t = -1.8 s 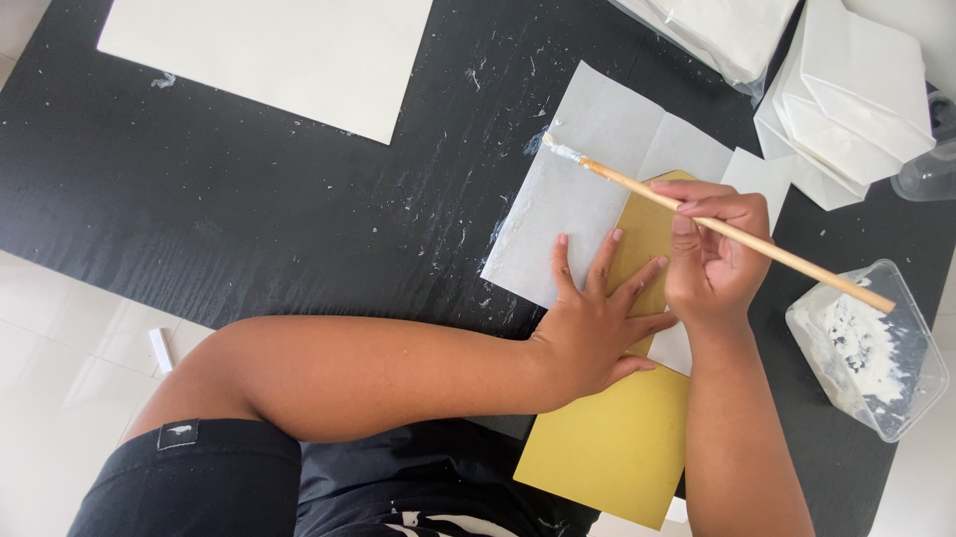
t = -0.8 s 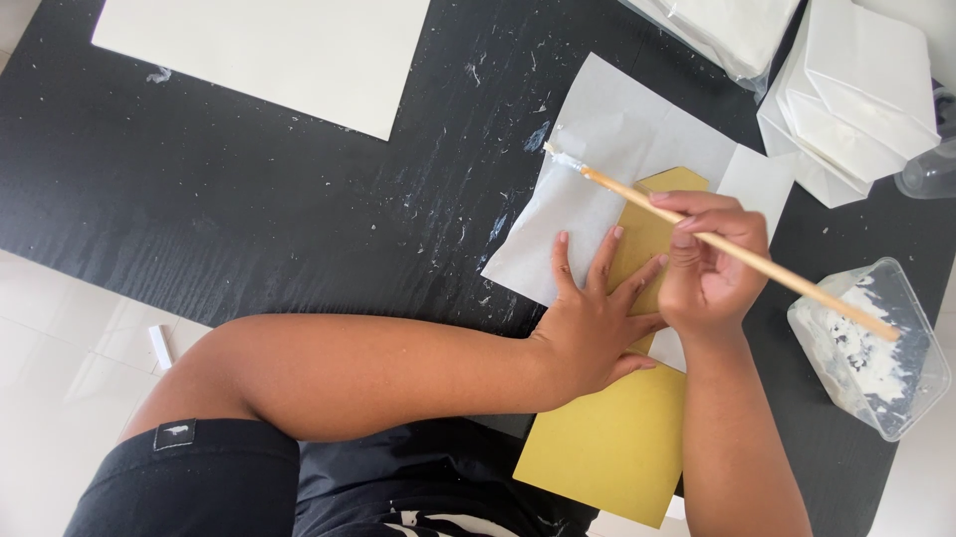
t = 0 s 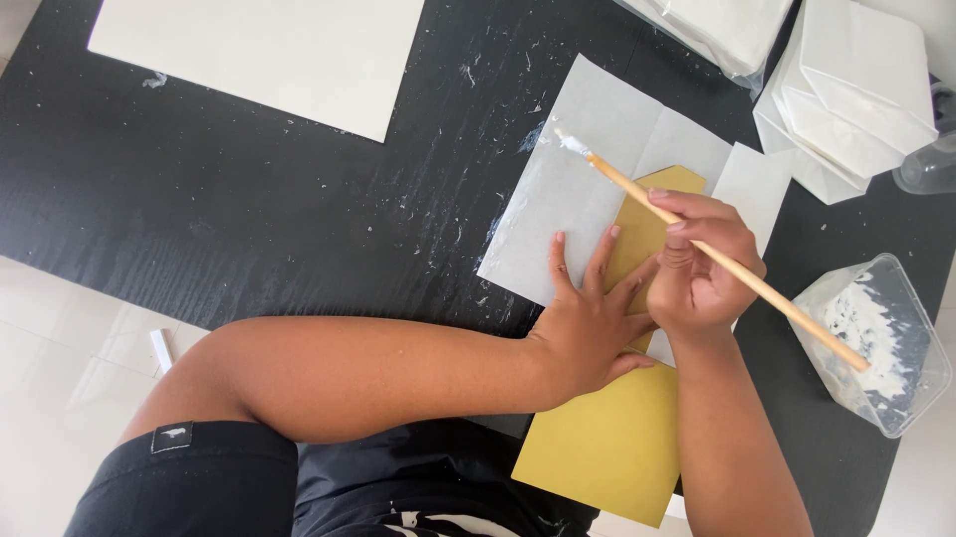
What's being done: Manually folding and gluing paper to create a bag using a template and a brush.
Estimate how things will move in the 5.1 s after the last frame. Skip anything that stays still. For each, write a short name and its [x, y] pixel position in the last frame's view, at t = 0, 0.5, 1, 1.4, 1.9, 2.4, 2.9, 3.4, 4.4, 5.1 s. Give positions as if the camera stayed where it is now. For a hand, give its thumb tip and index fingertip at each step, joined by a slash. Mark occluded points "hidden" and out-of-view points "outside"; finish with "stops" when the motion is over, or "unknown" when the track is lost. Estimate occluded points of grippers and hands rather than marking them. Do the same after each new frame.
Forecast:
wooden glue brush: [713, 254] [672, 288] [683, 268] [678, 310] [681, 238] [677, 258] [709, 269] [686, 249] [678, 238] [858, 287]
left hand: [650, 363]/[663, 307] [647, 364]/[652, 298] [653, 364]/[654, 298] [647, 361]/[648, 302] [650, 365]/[661, 310] [651, 364]/[656, 302] [650, 365]/[661, 303] [647, 364]/[656, 307] [651, 365]/[662, 311] [658, 371]/[685, 314]
right hand: [677, 225]/[674, 237] [630, 248]/[626, 260] [644, 233]/[637, 242] [622, 275]/[619, 282] [649, 209]/[644, 217] [635, 220]/[633, 232] [668, 238]/[665, 245] [652, 212]/[641, 223] [647, 206]/[640, 212] [876, 291]/[888, 301]

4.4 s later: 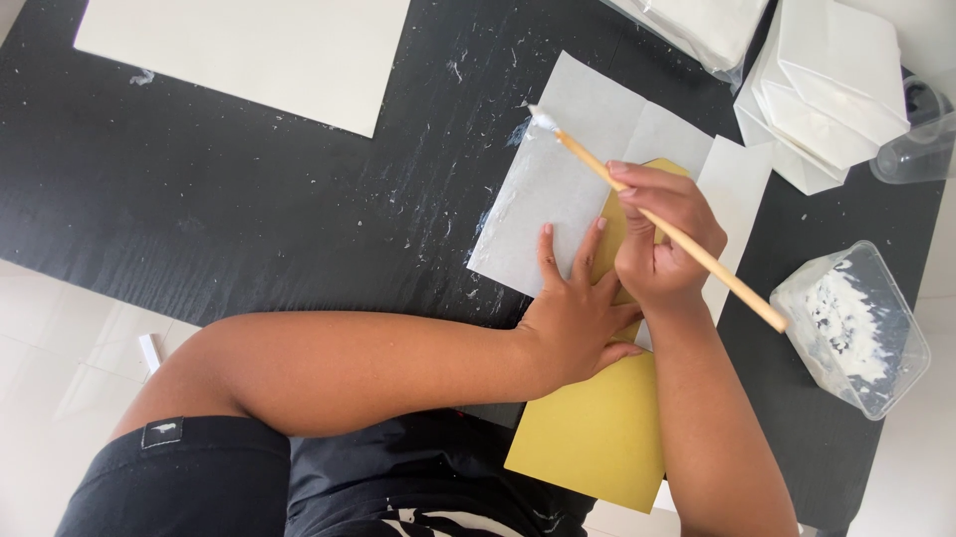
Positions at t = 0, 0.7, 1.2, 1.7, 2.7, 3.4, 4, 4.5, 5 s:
wooden glue brush: [659, 222] [828, 262] outside outside outside outside outside outside [955, 314]
left hand: [638, 351]/[647, 299] [645, 356]/[670, 301] [643, 348]/[677, 293] [650, 356]/[685, 301] [646, 353]/[682, 297] [645, 354]/[681, 297] [649, 358]/[696, 308] [645, 353]/[693, 302] [641, 348]/[677, 292]
right hand: [628, 191]/[622, 197] [844, 265]/[855, 275] outside outside outside outside outside outside outside

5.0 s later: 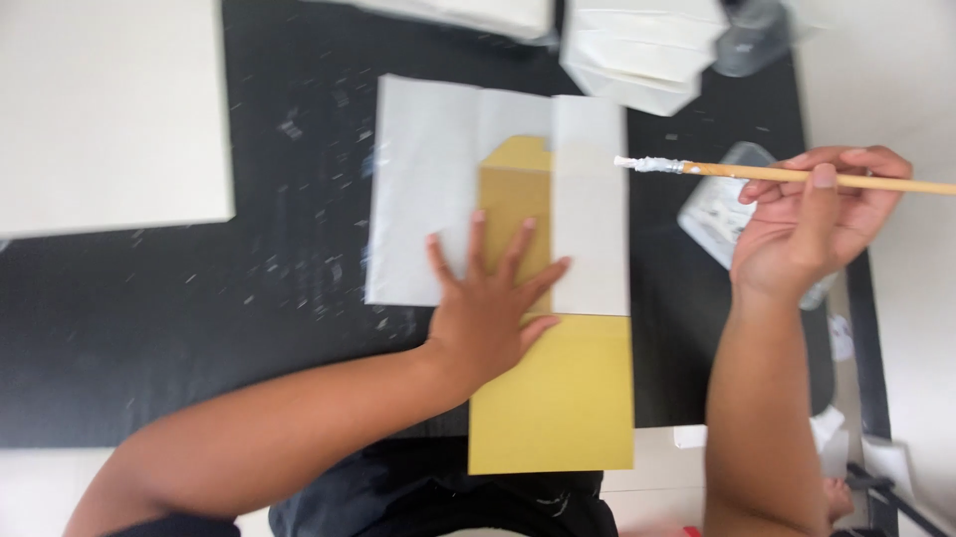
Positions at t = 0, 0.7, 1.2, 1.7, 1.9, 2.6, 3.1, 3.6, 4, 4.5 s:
wooden glue brush: [792, 176] [509, 84] [530, 92] [517, 93] [522, 102] [506, 92] [509, 89] [520, 78] [495, 92] [498, 98]
right hand: [826, 165]/[844, 165] [462, 80]/[482, 80] [505, 89]/[520, 85] [472, 91]/[491, 90] [476, 105]/[494, 105] [452, 94]/[466, 68] [451, 93]/[472, 71] [460, 83]/[480, 77] [440, 89]/[454, 87] [443, 97]/[456, 95]

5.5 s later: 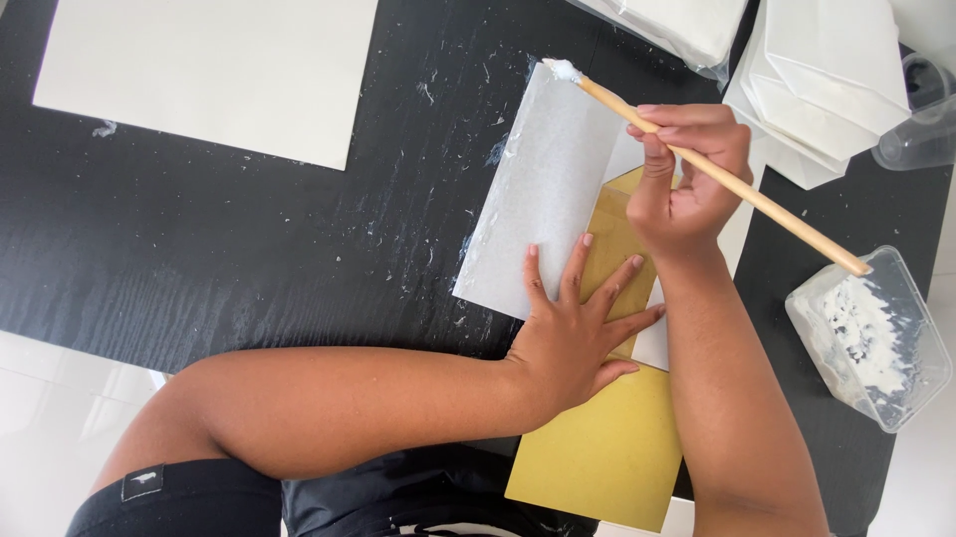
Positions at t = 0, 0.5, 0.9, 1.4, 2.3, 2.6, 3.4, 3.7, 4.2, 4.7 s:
wooden glue brush: [707, 167] [668, 160] [700, 149] [840, 195] outside outside stops
creased white paper sheet: [589, 207] [589, 207] [589, 207] [589, 207] [589, 207] [589, 207] [589, 207] [589, 207] [589, 207] [595, 225]
left hand: [643, 369]/[667, 303] [643, 370]/[667, 304] [644, 370]/[667, 304] [643, 371]/[667, 307] [640, 373]/[678, 318] [642, 376]/[683, 321] [651, 380]/[671, 316] [661, 290]/[635, 232] [638, 106]/[599, 101] [587, 123]/[594, 58]
right hand: [654, 133]/[665, 133] [638, 127]/[630, 136] [645, 121]/[657, 123] [802, 149]/[836, 161] outside outside [685, 223]/[715, 175] [682, 226]/[712, 175] [696, 231]/[722, 175] [695, 232]/[721, 174]

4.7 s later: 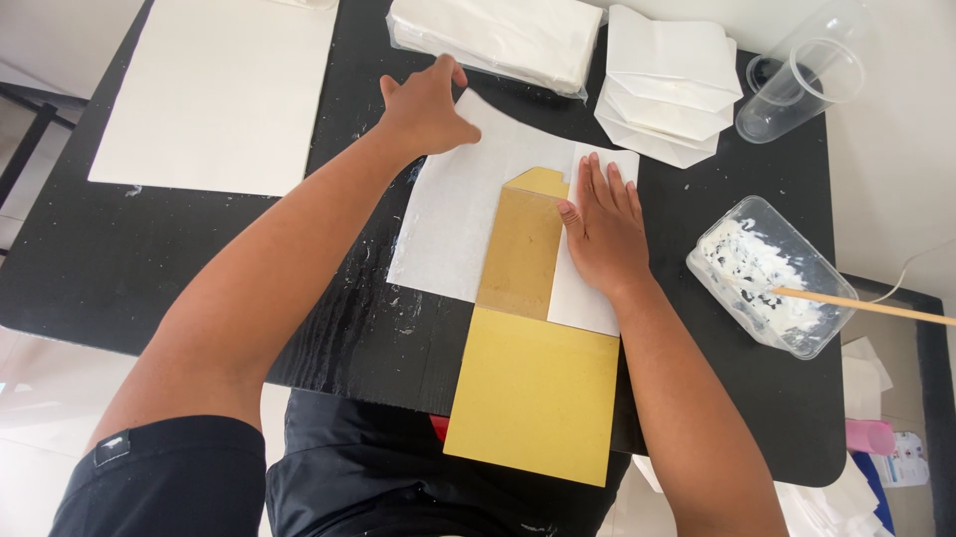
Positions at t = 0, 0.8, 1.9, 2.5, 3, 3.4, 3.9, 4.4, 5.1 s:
creased white paper sheet: [490, 213] [483, 212] [532, 221] [560, 233] stops
left hand: [461, 136]/[459, 93] [457, 284]/[396, 204] [485, 297]/[478, 260] [534, 306]/[552, 282] [539, 335]/[550, 320] [551, 327]/[561, 291] [571, 273]/[574, 232] [576, 178]/[585, 149] [561, 350]/[571, 297]
right hand: [563, 202]/[584, 161] [584, 185]/[583, 159] [626, 177]/[598, 159] [645, 172]/[606, 154] [637, 171]/[603, 154] [635, 171]/[605, 153] [625, 172]/[601, 154] [624, 180]/[600, 157] [615, 177]/[597, 157]

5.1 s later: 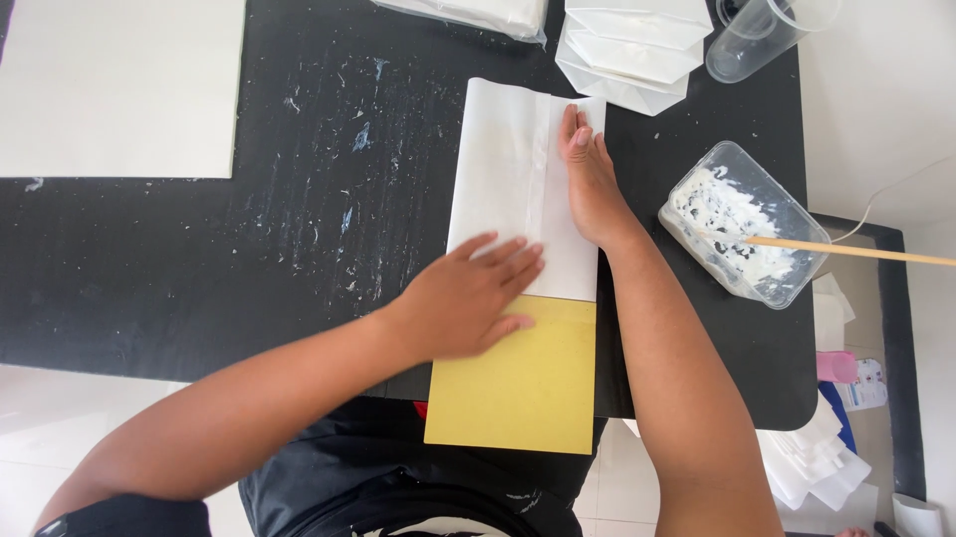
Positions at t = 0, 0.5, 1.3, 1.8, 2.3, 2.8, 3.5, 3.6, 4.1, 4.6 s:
left hand: [533, 323]/[541, 265] [549, 188]/[549, 152] [503, 361]/[533, 304] [473, 367]/[500, 307] [471, 366]/[499, 308] [470, 365]/[498, 310] [519, 185]/[515, 129] [526, 170]/[521, 114] [511, 373]/[518, 288] [526, 137]/[524, 93]
right hand: [580, 130]/[561, 108] [584, 134]/[564, 109] [584, 134]/[567, 106] [523, 178]/[513, 162] [519, 184]/[507, 172] [517, 187]/[508, 172] [547, 175]/[530, 154] [559, 171]/[535, 150] [566, 170]/[552, 143] [570, 170]/[553, 144]

